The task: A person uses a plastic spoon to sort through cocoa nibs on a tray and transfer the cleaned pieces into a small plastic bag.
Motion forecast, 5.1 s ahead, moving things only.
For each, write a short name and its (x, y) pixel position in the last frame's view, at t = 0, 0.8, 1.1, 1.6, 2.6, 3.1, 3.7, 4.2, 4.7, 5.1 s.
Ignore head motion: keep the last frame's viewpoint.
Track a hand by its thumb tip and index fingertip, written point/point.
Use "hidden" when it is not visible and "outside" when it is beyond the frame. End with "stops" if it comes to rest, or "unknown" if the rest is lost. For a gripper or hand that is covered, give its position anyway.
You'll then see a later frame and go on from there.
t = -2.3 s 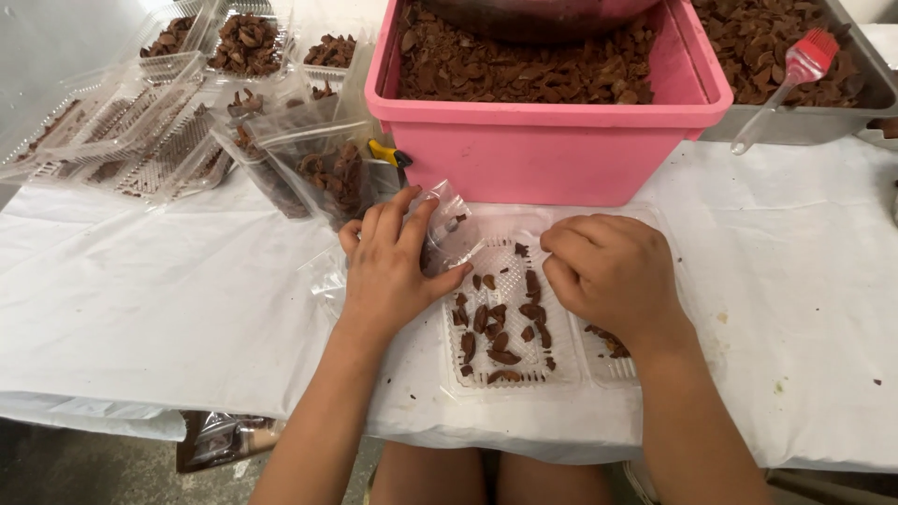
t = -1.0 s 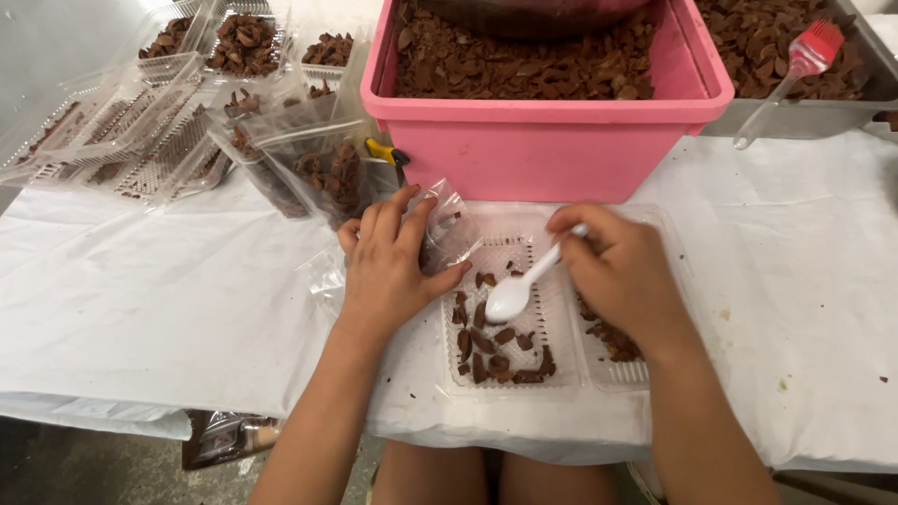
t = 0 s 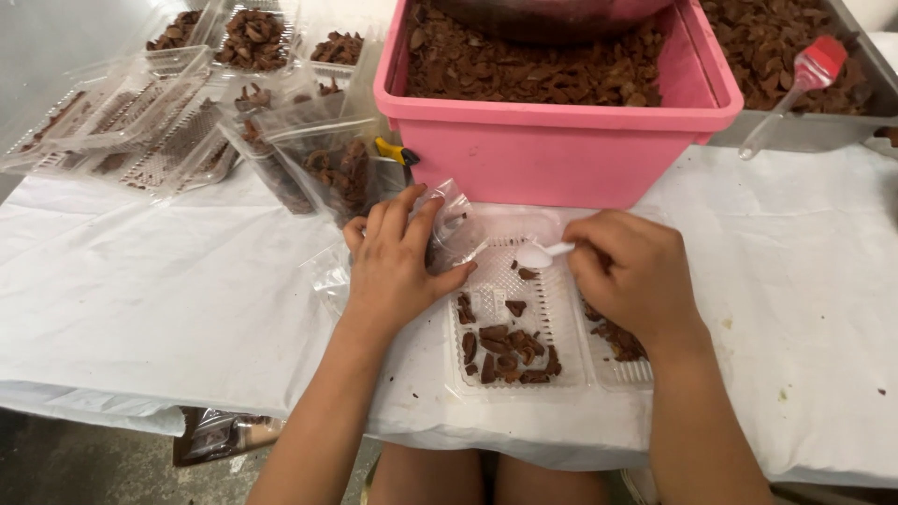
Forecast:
white plastic spoon: (551, 251) (505, 290) (569, 254) (552, 284) (506, 307) (510, 298) (538, 259) (525, 215) (530, 277) (506, 286)
right hand: (583, 236)/(565, 237) (547, 274)/(520, 280) (608, 230)/(587, 234) (597, 249)/(573, 251) (529, 272)/(516, 272) (538, 266)/(524, 267) (592, 226)/(579, 215) (585, 211)/(576, 198) (559, 241)/(544, 230) (539, 259)/(520, 256)

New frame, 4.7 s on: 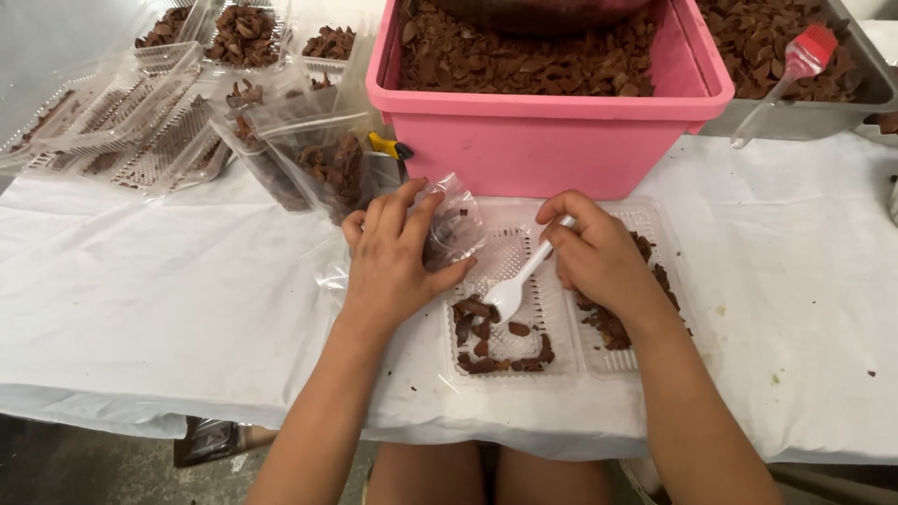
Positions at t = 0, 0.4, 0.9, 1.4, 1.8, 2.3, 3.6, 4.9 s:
white plastic spoon: (526, 271) (503, 280) (508, 297) (567, 213) (514, 208) (512, 247) (552, 344) (551, 318)
right hand: (555, 234)/(539, 224) (535, 252)/(516, 250) (525, 266)/(512, 268) (622, 191)/(615, 179) (569, 200)/(560, 191) (554, 231)/(536, 228) (616, 343)/(594, 345) (573, 326)/(560, 312)

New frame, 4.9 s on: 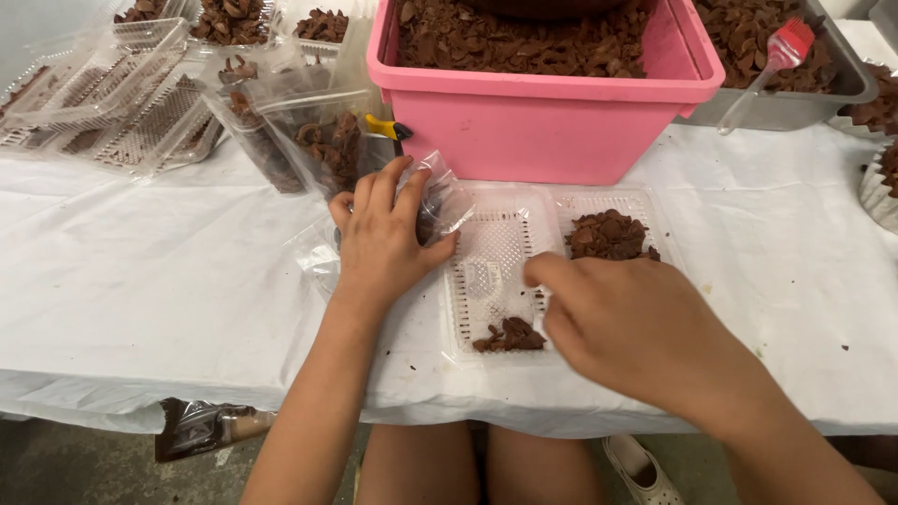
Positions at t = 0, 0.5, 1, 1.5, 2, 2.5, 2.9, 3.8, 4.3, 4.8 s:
white plastic spoon: (542, 297) (516, 307) (561, 324) (532, 348) (549, 327) (505, 199) (516, 304) (534, 338) (561, 292) (545, 204)
right hand: (563, 304)/(550, 291) (554, 309)/(528, 282) (611, 361)/(600, 342) (578, 366)/(566, 351) (611, 341)/(600, 322) (553, 236)/(546, 220) (563, 326)/(551, 308) (585, 336)/(570, 325) (622, 309)/(608, 290) (598, 259)/(576, 241)

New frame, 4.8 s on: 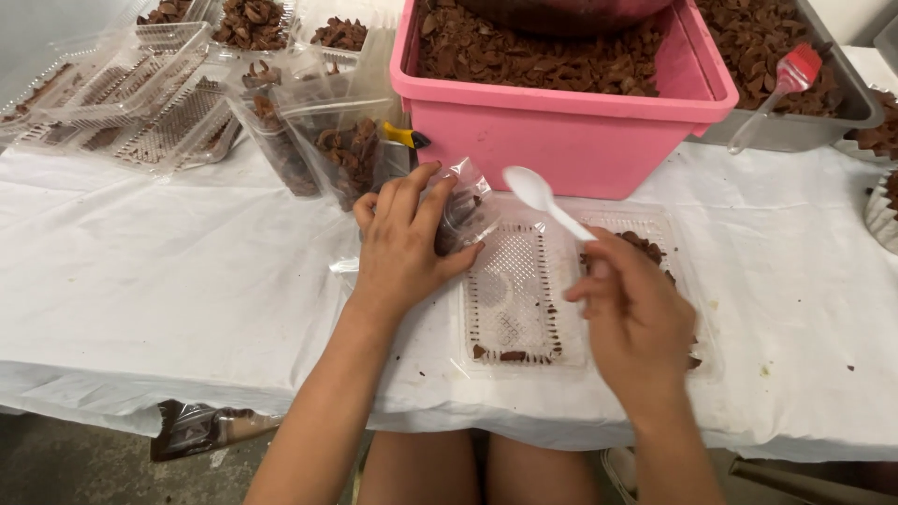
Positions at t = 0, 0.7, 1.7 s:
white plastic spoon: (557, 213) (591, 344) (532, 338)
right hand: (608, 269)/(587, 250) (655, 367)/(628, 346) (586, 334)/(565, 322)

